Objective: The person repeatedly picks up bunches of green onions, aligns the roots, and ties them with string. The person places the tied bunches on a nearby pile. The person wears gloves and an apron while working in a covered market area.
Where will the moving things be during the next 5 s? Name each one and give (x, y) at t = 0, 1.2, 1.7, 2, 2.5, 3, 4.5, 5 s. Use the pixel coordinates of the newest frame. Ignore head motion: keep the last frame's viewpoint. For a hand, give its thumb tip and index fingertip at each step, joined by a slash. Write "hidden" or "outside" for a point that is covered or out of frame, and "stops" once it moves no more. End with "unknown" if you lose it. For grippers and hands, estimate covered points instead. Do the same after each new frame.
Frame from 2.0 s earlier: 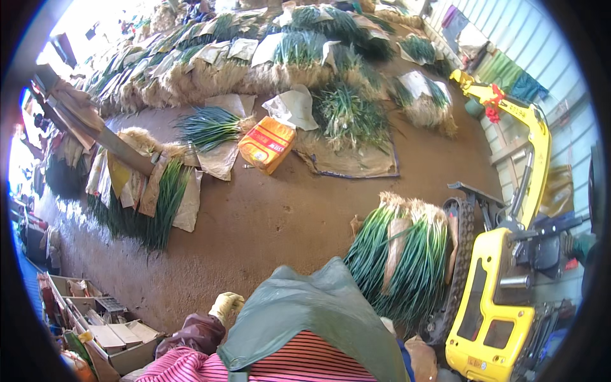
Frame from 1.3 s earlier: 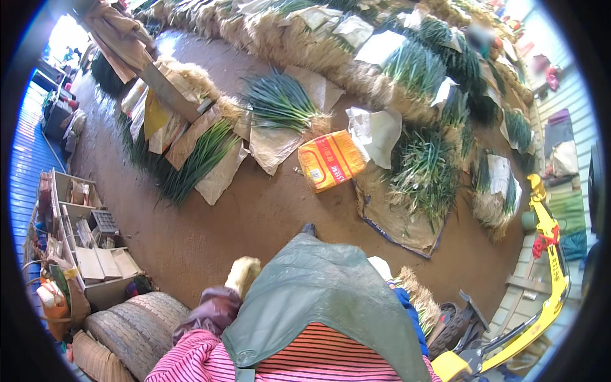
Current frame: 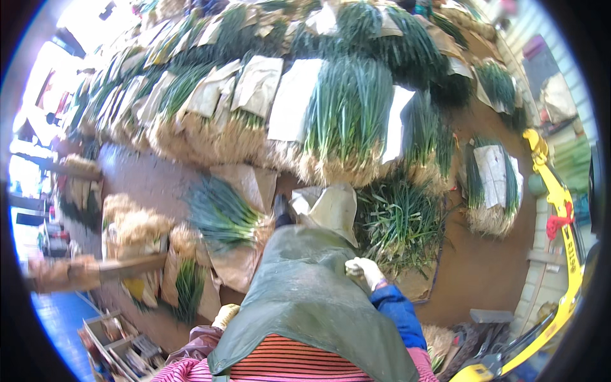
left hand: (241, 311)/(242, 309) (308, 170)/(309, 168) (313, 176)/(319, 172) (322, 178)/(329, 177) (313, 177)/(314, 169) (325, 178)/(328, 183) (317, 173)/(325, 176) (334, 189)/(331, 188)
right hand: (358, 259)/(349, 263) (314, 166)/(318, 168) (327, 165)/(327, 166) (335, 171)/(337, 167) (317, 167)/(324, 168) (336, 162)/(332, 163) (380, 165)/(379, 166) (336, 162)/(342, 163)

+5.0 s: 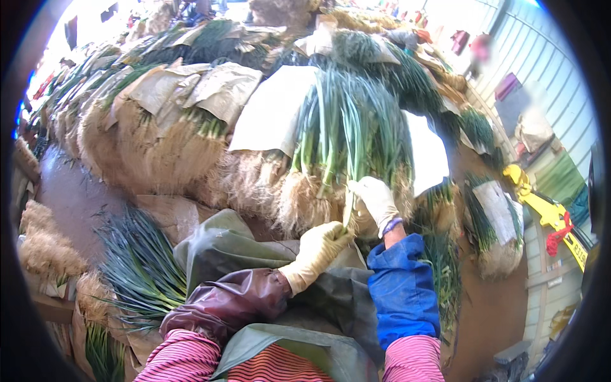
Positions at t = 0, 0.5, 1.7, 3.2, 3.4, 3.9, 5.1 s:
small bunch of green onions: (351, 186) (342, 178) (312, 173) (314, 170) (307, 173) (324, 168) (338, 180)
left hand: (351, 235)/(344, 234) (332, 206)/(340, 214) (318, 195)/(326, 197) (316, 187)/(330, 191) (317, 188)/(327, 191) (332, 192)/(340, 192) (343, 208)/(345, 216)
right hand: (351, 186)/(357, 190) (338, 189)/(344, 196) (360, 220)/(367, 224) (345, 198)/(335, 198) (350, 197)/(337, 207) unknown

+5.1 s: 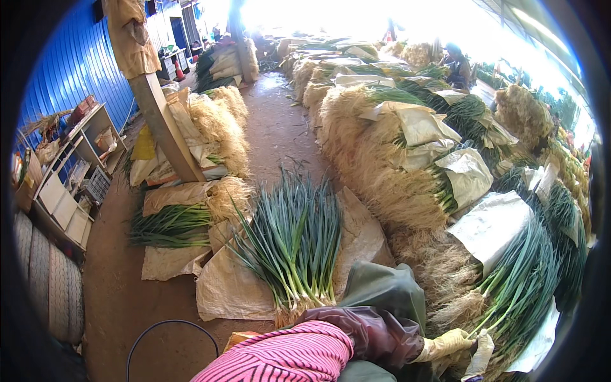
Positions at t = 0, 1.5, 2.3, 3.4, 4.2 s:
small bunch of green onions: (491, 319) (487, 319) (484, 305) (479, 310) (474, 307)
left hand: (477, 341)/(471, 347) (464, 345)/(461, 352) (475, 332)/(472, 343) (474, 329)/(472, 332) (471, 336)/(468, 337)
right hand: (484, 335)/(476, 335) (471, 330)/(463, 330) (483, 340)/(483, 345) (475, 336)/(474, 335) (481, 323)/(476, 328)

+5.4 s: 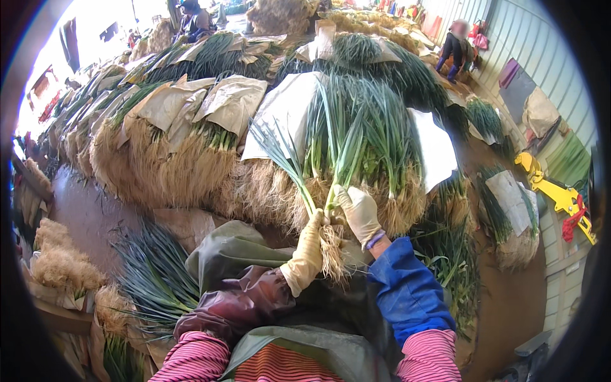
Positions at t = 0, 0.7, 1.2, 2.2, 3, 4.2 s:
small bunch of green onions: (320, 196) (335, 203) (342, 196) (338, 194) (350, 177) (350, 187)
left hand: (317, 209)/(328, 221) (349, 224)/(353, 231) (358, 232)/(364, 236) (355, 214)/(363, 220) (353, 194)/(365, 200) (355, 211)/(357, 214)
right hand: (336, 191)/(341, 200) (366, 184)/(363, 195) (355, 184)/(353, 194) (361, 206)/(360, 227) (451, 244)/(458, 242) (432, 293)/(434, 288)

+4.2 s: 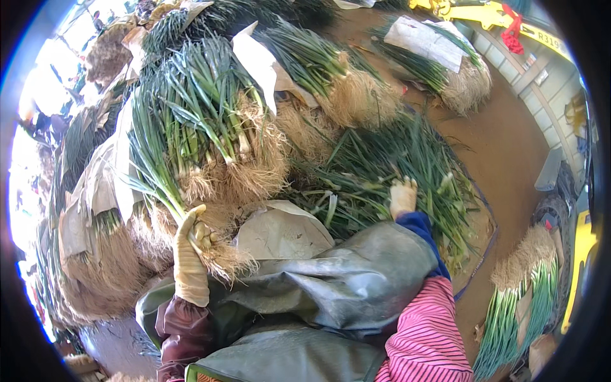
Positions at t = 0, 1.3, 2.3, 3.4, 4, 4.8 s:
small bunch of green onions: (172, 196) (157, 193) (170, 182) (154, 212) (158, 202) (152, 193)
left hand: (194, 212)/(204, 209) (184, 200)/(196, 197) (181, 199)/(193, 192) (182, 214)/(193, 211) (185, 216)/(202, 216) (172, 197)/(183, 190)
right hand: (396, 192)/(395, 185) (258, 147)/(262, 142) (193, 167)/(194, 167) (163, 204)/(171, 213) (191, 142)/(190, 149) (171, 156)/(178, 161)

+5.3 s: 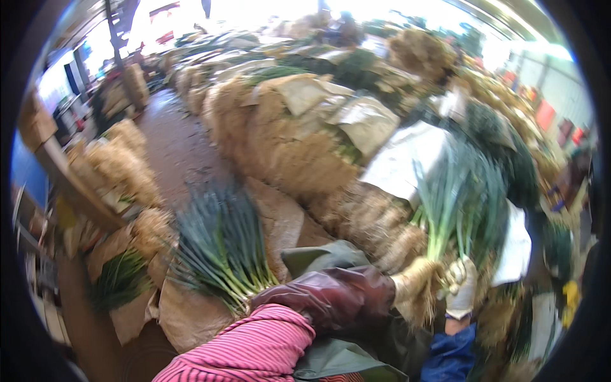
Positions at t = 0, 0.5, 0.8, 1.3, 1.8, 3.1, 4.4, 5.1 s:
small bunch of green onions: (437, 241) (439, 221) (440, 240) (439, 239) (438, 248) (435, 246) (450, 237) (444, 227)
left hand: (442, 264)/(444, 269) (449, 233)/(450, 239) (444, 260)/(445, 264) (443, 262)/(446, 261) (438, 270)/(443, 276) (435, 280)/(437, 283) (440, 243)/(441, 254) (455, 235)/(461, 235)
right hand: (469, 257)/(465, 271) (473, 379)/(475, 381) (465, 288)/(461, 298) (452, 271)/(453, 270) (456, 248)/(447, 243) (447, 244)/(439, 250) (463, 251)/(457, 247) (474, 367)/(469, 373)

